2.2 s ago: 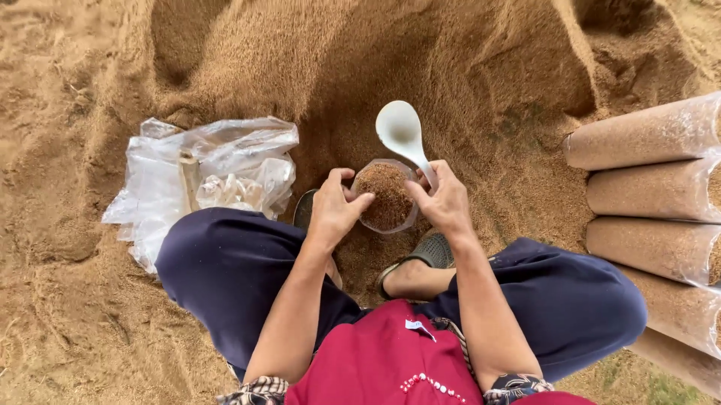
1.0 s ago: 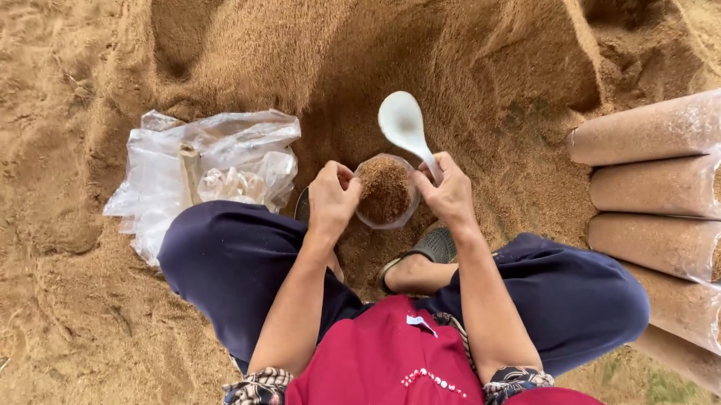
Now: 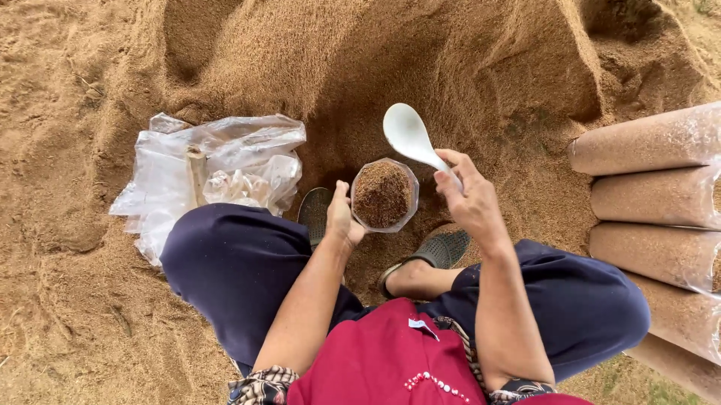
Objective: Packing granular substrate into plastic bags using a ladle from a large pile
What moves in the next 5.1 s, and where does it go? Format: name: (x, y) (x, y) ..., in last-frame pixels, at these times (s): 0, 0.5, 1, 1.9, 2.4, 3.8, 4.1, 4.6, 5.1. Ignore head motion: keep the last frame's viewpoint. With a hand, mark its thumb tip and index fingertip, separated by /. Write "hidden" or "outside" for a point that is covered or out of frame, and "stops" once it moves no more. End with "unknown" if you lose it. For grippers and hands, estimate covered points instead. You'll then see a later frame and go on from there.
white plastic ladle: (418, 144) (401, 184) (398, 203) (496, 174) (455, 148) (491, 202) (459, 176) (449, 142) (433, 133)
clear plastic bag filled with substrate: (384, 196) (382, 201) (382, 191) (386, 189) (383, 188) (389, 179) (392, 177) (389, 186) (394, 178)
left hand: (339, 179)/(352, 191) (340, 185)/(371, 188) (343, 184)/(370, 186) (348, 177)/(372, 177) (344, 176)/(370, 177) (346, 172)/(373, 169) (351, 172)/(374, 169) (347, 172)/(375, 171) (370, 164)/(355, 157)
right hand: (439, 170)/(437, 153) (425, 186)/(419, 180) (427, 206)/(421, 198) (478, 187)/(493, 183) (448, 166)/(454, 155) (469, 212)/(483, 207) (432, 196)/(447, 189) (450, 165)/(444, 161) (447, 175)/(437, 165)

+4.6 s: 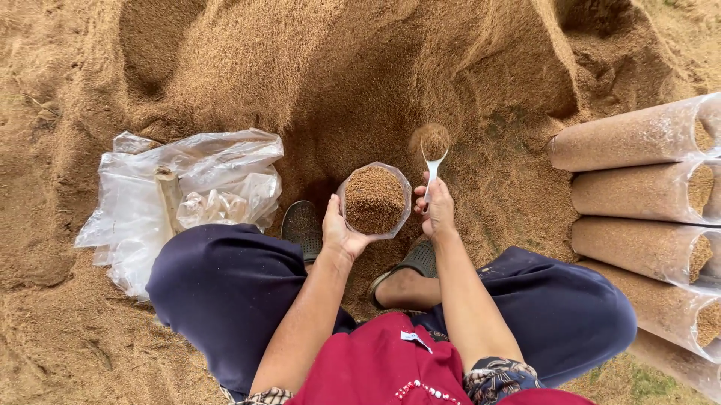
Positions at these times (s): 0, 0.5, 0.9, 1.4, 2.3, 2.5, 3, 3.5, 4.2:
white plastic ladle: (434, 155) (418, 152) (399, 189) (415, 190) (393, 196) (391, 208) (389, 188) (379, 195) (433, 148)
left hand: (330, 189)/(359, 186) (353, 184)/(337, 174) (357, 192)/(339, 172) (349, 190)/(348, 168) (350, 181)/(352, 162) (350, 181)/(353, 161) (351, 181)/(356, 162) (349, 182)/(353, 162) (348, 182)/(348, 161)
right hand: (435, 178)/(429, 174) (433, 196)/(423, 184) (425, 225)/(418, 207) (449, 230)/(447, 200) (428, 223)/(415, 205) (427, 224)/(416, 209) (420, 202)/(409, 192) (408, 214)/(396, 200) (471, 188)/(461, 154)

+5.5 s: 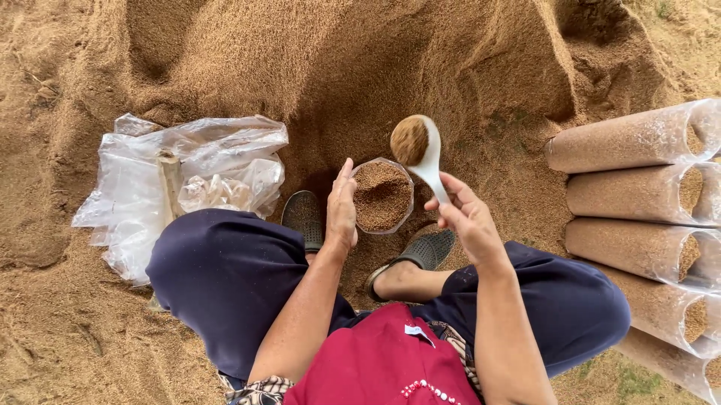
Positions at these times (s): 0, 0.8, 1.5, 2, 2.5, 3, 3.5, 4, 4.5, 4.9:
white plastic ladle: (422, 153) (405, 207) (442, 149) (404, 153) (406, 160) (401, 156) (423, 148) (402, 166) (402, 156) (410, 156)
left hand: (355, 183)/(350, 156) (353, 182)/(351, 158) (361, 193)/(346, 167) (348, 190)/(347, 200) (354, 199)/(344, 206) (355, 198)/(346, 200) (354, 197)/(340, 195) (340, 198)/(338, 182) (344, 201)/(338, 178) (344, 210)/(331, 176)
right hand: (441, 205)/(437, 174) (443, 239)/(428, 216) (425, 203)/(426, 194) (405, 190)/(406, 196) (400, 202)/(407, 201) (403, 194)/(409, 197) (413, 187)/(420, 188) (402, 203)/(406, 206) (405, 195)/(411, 195) (399, 195)/(411, 194)

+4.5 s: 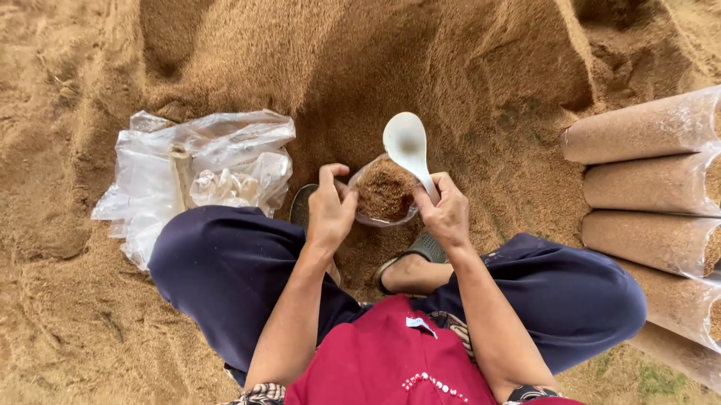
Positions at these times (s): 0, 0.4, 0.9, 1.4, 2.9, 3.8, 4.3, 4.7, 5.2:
white plastic ladle: (410, 150) (418, 149) (410, 155) (421, 154) (650, 180) outside outside (613, 259) (561, 109)
clear plastic bag filled with substrate: (384, 191) (382, 192) (381, 195) (383, 195) (490, 151) (582, 336) (580, 332) (591, 366) (591, 366)
left hand: (351, 197)/(345, 173) (352, 205)/(339, 171) (352, 201)/(345, 173) (354, 196)/(346, 169) (387, 143)/(372, 106) (378, 127)/(350, 96) (365, 119)/(350, 107) (369, 148)/(367, 111) (299, 148)/(289, 102)
right hand: (413, 189)/(420, 189) (408, 189)/(420, 187) (410, 190)/(413, 194) (416, 187)/(422, 190) (596, 213)/(588, 210) (640, 404)/(636, 402) (630, 390)/(624, 387) (601, 284)/(587, 277) (538, 129)/(552, 119)

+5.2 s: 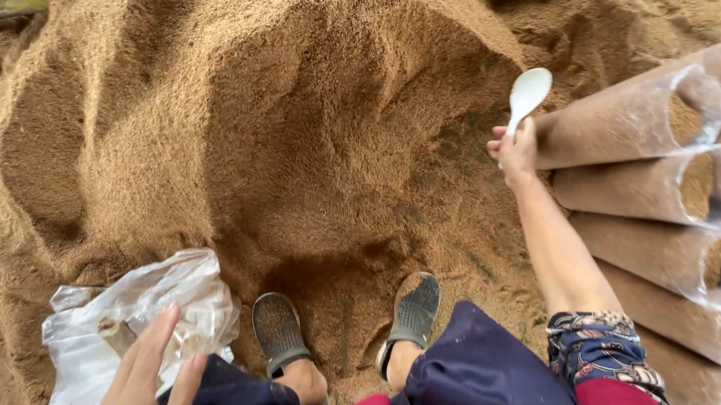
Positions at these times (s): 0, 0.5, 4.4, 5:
white plastic ladle: (526, 99) (535, 75) (453, 82) (431, 70)
left hand: (206, 358)/(174, 314) (139, 348)/(139, 317) outside/(198, 399) outside
right hand: (507, 134)/(521, 112) (510, 98)/(536, 87) (439, 124)/(452, 97) (387, 161)/(394, 141)

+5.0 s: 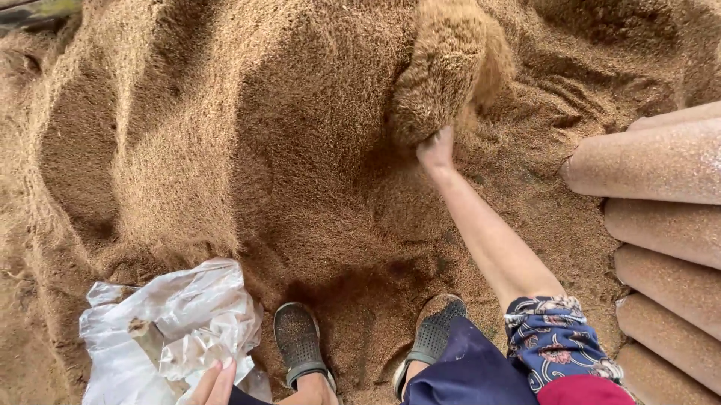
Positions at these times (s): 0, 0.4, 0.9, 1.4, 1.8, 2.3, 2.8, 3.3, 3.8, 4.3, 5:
white plastic ladle: (500, 47) (484, 36) (464, 22) (459, 21) (455, 20) (450, 20) (492, 60) (327, 48) (407, 282) hidden hidden
left hand: (231, 384)/(231, 365) (295, 394)/(284, 371) (251, 398)/(248, 383) (220, 396)/(220, 383) (242, 393)/(240, 384) (262, 387)/(260, 372) (275, 386)/(271, 363) outside/(362, 379) outside/(361, 404) outside outside/(355, 402)
right hand: (433, 143)/(441, 121) (382, 73)/(380, 41) (458, 39)/(463, 13) (493, 94)/(513, 62) (403, 36)/(389, 29) (442, 34)/outside (472, 123)/(457, 135) (358, 66)/(348, 75) (428, 274)/(429, 274) (367, 122)/(369, 132) (340, 167)/(340, 170)

